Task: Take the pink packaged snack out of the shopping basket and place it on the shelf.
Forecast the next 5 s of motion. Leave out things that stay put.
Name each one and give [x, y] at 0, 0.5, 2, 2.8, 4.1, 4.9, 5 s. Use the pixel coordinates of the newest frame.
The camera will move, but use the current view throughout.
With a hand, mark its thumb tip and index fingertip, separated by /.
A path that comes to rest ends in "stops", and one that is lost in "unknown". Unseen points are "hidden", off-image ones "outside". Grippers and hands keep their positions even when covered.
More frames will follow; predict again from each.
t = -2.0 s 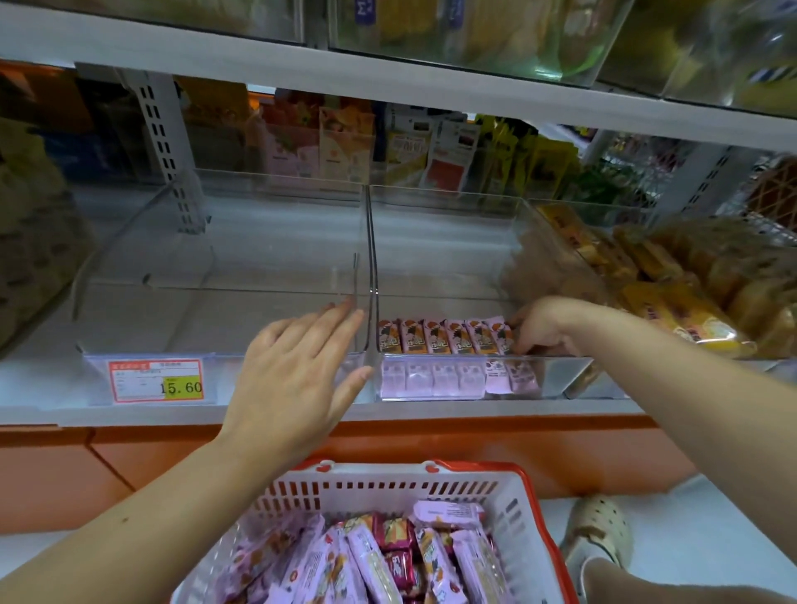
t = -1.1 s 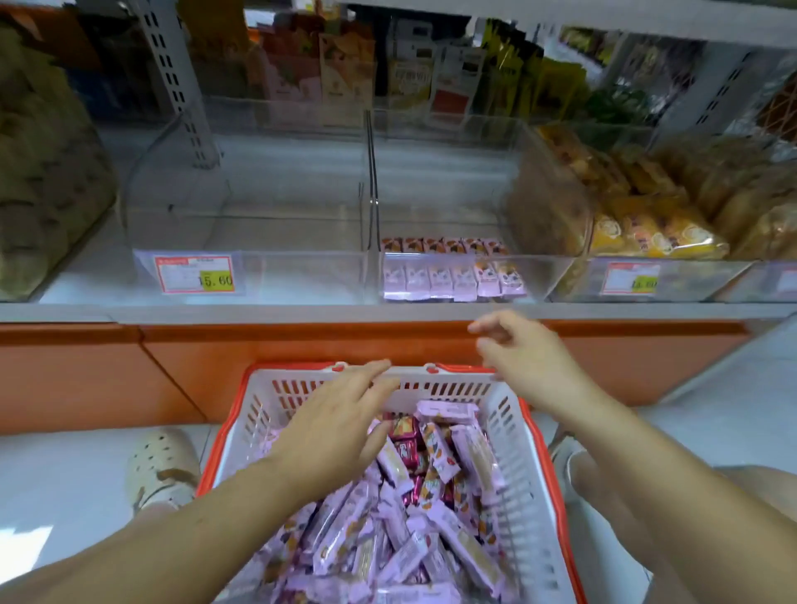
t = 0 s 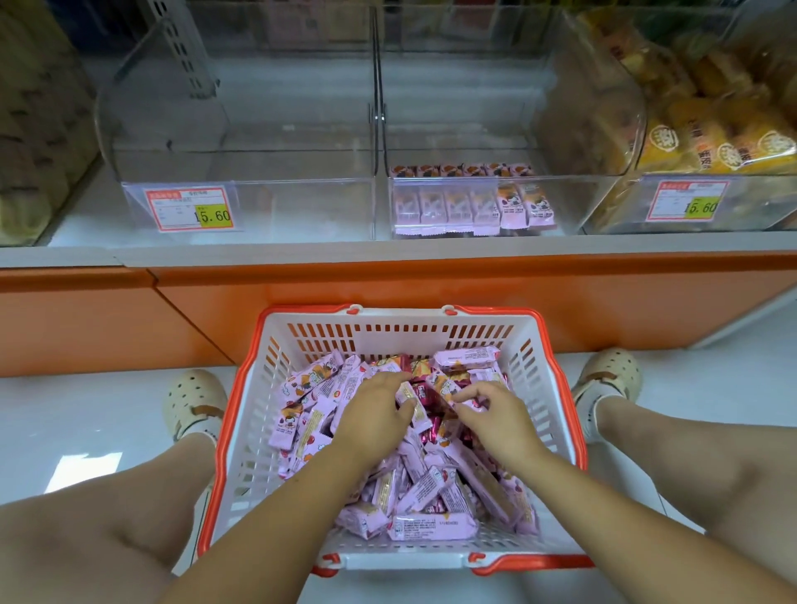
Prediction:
pink wrapped snack bar: [448, 390] [460, 391] [560, 145] [555, 189] [558, 197] stops
pink wrapped snack bar: hidden hidden hidden hidden [448, 412] [441, 394] [447, 381]
left hand: [410, 395]/[407, 364] [440, 423]/[445, 404] [388, 138]/[386, 55] [386, 145]/[388, 57] [406, 397]/[408, 367] [428, 409]/[425, 394] [429, 409]/[425, 392]
right hand: [458, 404]/[453, 400] [480, 364]/[474, 348] [553, 129]/[543, 110] [553, 168]/[533, 164] [453, 419]/[440, 405] [465, 363]/[476, 365] [479, 345]/[469, 363]

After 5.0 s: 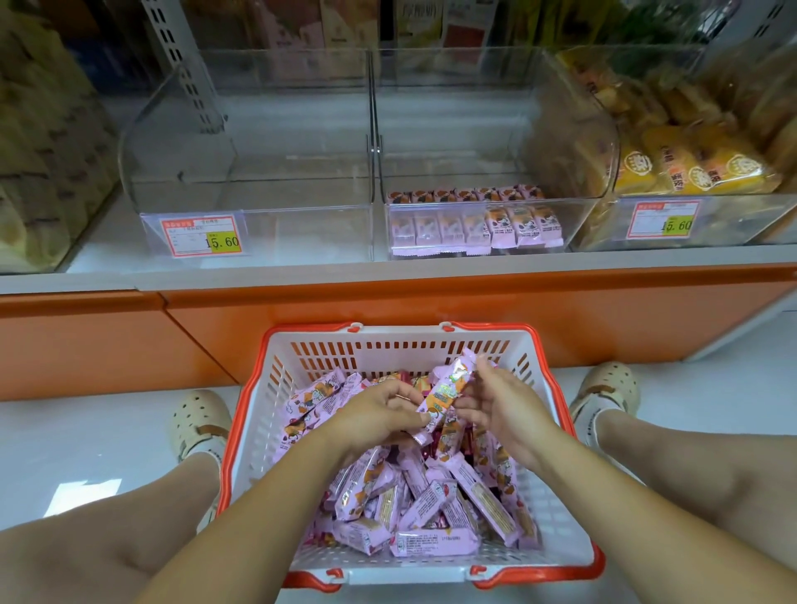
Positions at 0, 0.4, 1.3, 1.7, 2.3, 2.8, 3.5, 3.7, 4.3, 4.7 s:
pink wrapped snack bar: [445, 395] [452, 356] [405, 147] [399, 178] [393, 170] stops
pink wrapped snack bar: hidden hidden hidden hidden [399, 403] [399, 403] [417, 411] [430, 404] [429, 388] [445, 376]
left hand: [428, 422]/[423, 406] [449, 401]/[434, 382] [384, 166]/[383, 91] [386, 165]/[386, 95] [372, 188]/[366, 138] [389, 454]/[381, 420] [391, 423]/[390, 371] [411, 410]/[412, 382] [425, 408]/[410, 396] [434, 408]/[431, 376]
right hand: [474, 359]/[465, 377] [451, 373]/[468, 331] [396, 150]/[404, 147] [388, 172]/[396, 173] [418, 138]/[412, 104] [431, 435]/[423, 411] [440, 400]/[428, 402] [453, 390]/[443, 392] [453, 387]/[453, 382] [447, 380]/[449, 344]

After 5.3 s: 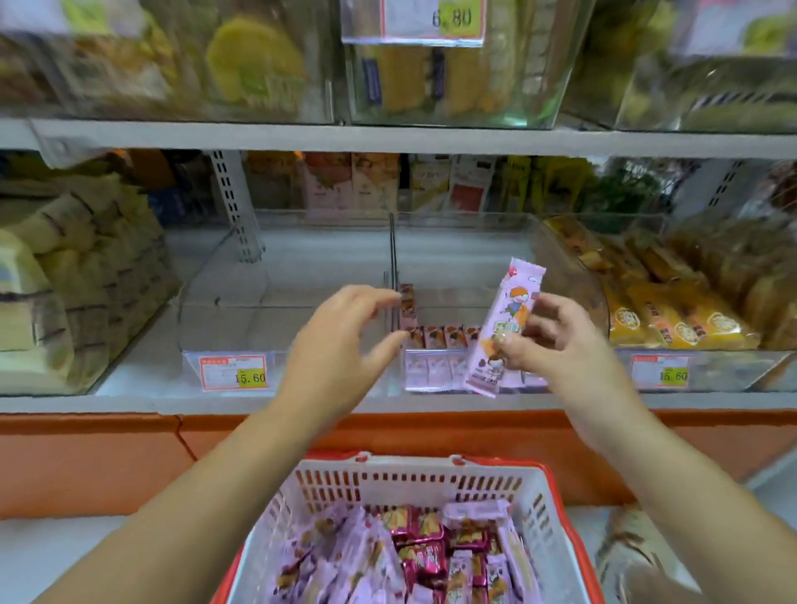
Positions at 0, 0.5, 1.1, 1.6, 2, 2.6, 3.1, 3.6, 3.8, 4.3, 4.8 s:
pink wrapped snack bar: [504, 328] [435, 288] [426, 303] stops
pink wrapped snack bar: outside outside outside outside outside [477, 590] [457, 579] [452, 552] [452, 546] [463, 450] [461, 266]
left hand: [405, 333]/[398, 287] [402, 319]/[400, 257] [406, 319]/[401, 260] [406, 411]/[408, 374] outside/[402, 574] [442, 581]/[441, 514] [425, 555]/[423, 513] [446, 574]/[440, 541] [447, 572]/[443, 538] [440, 441]/[443, 431] [413, 304]/[408, 251]
right hand: [492, 332]/[511, 292] [427, 292]/[436, 287] [418, 308]/[431, 308] [486, 342]/[481, 317] outside [469, 570]/[452, 561] [464, 564]/[449, 556] [461, 540]/[462, 498] [457, 544]/[465, 493] [466, 466]/[470, 425] [457, 270]/[460, 254]

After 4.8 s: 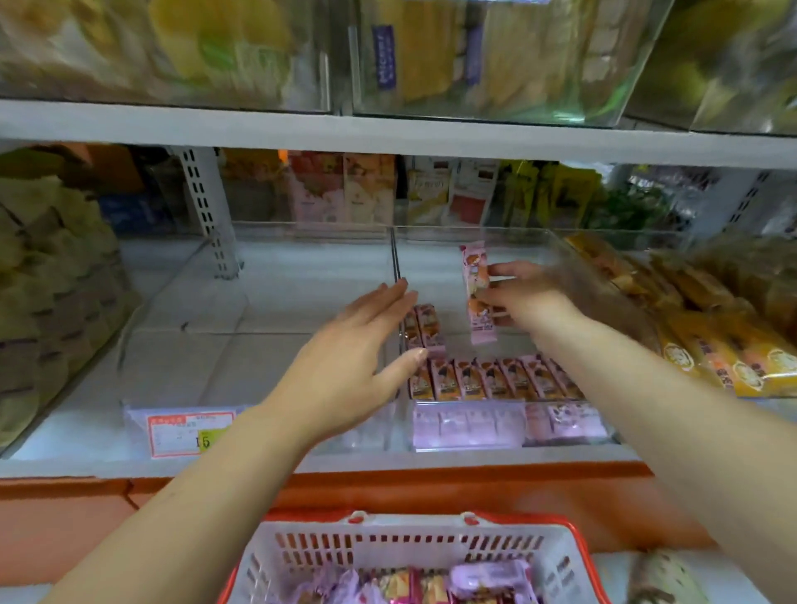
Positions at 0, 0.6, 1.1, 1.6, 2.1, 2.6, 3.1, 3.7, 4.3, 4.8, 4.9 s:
pink wrapped snack bar: [478, 293] [449, 329] stops
pink wrapped snack bar: outside outside outside outside outside outside outside [540, 319] [471, 327] stops
left hand: [428, 346]/[419, 278] [427, 352]/[423, 284] [419, 591]/[432, 530] outside outside outside outside/[473, 589] [427, 361]/[418, 297] [421, 358]/[421, 289] [417, 386]/[402, 325] [427, 441]/[425, 388]
right hand: [471, 296]/[474, 277] [442, 332]/[453, 330] [521, 475]/[510, 448] outside outside outside outside/[493, 577] [541, 325]/[551, 280] [464, 328]/[476, 325] [507, 293]/[503, 272] [541, 335]/[531, 305]

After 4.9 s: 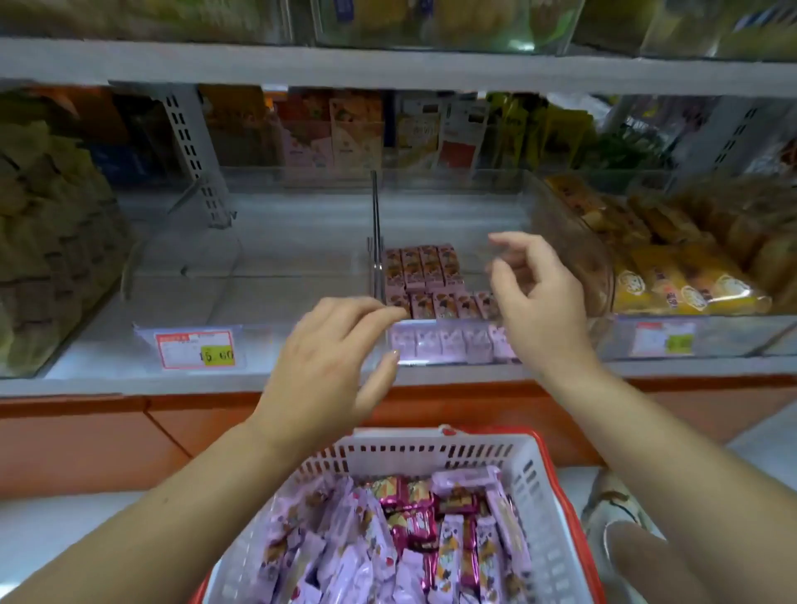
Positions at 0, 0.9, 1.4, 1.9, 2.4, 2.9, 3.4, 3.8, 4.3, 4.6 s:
pink wrapped snack bar: hidden outside [448, 579] [444, 558] [445, 547] [455, 507] [491, 220] [470, 267] stops
left hand: [394, 348]/[395, 307] outside/[407, 562] [433, 569]/[419, 513] [432, 542]/[425, 500] [450, 582]/[448, 544] [467, 539]/[461, 499] [395, 266]/[390, 212] [394, 269]/[399, 217] [403, 353]/[409, 321] [392, 582]/[406, 534]
right hand: [499, 258]/[491, 232] outside [451, 560]/[431, 552] [459, 584]/[439, 540] [446, 542]/[451, 482] [457, 501]/[459, 439] [486, 220]/[497, 199] [467, 265]/[474, 264] [485, 274]/[480, 248] [452, 547]/[438, 528]

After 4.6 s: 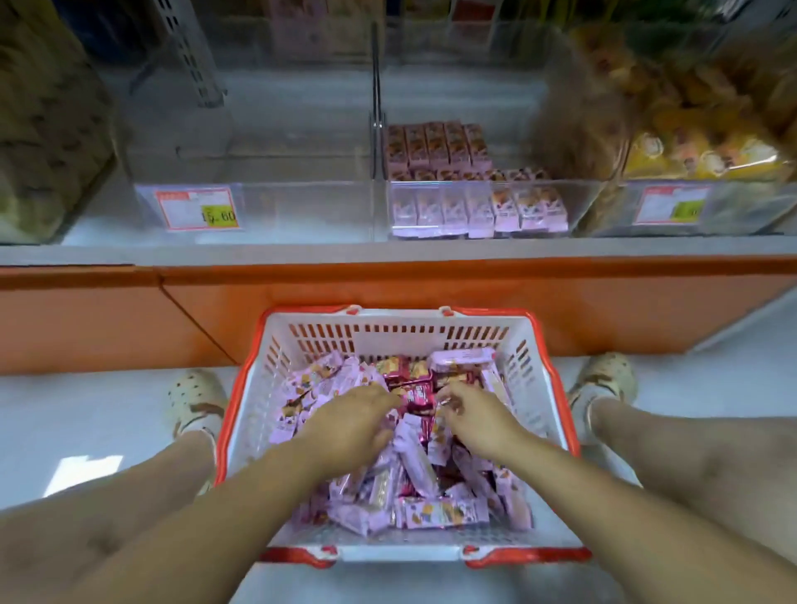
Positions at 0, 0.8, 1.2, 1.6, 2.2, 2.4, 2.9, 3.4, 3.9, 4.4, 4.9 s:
pink wrapped snack bar: [441, 436] [434, 417] [429, 394] [442, 400] [452, 334] [495, 222] [508, 123] [498, 143] stops
pink wrapped snack bar: [417, 465] [417, 465] [417, 465] [417, 465] [417, 465] [417, 465] [417, 465] [417, 465] [417, 465] [415, 448] [435, 410]
left hand: [393, 424]/[406, 391] [417, 425]/[419, 366] [439, 430]/[422, 380] [448, 443]/[436, 356] [461, 376]/[453, 290] [428, 221]/[422, 143] [405, 141]/[390, 50] [407, 147]/[390, 63] [394, 383]/[407, 348] [380, 452]/[388, 403] [405, 381]/[401, 350]
right hand: [447, 403]/[435, 391] [448, 428]/[444, 404] [443, 390]/[451, 372] [451, 380]/[448, 364] [455, 343]/[457, 302] [503, 220]/[508, 180] [508, 110]/[509, 112] [501, 123]/[511, 125] [451, 362]/[439, 346] [420, 444]/[423, 427] [439, 404]/[421, 398]

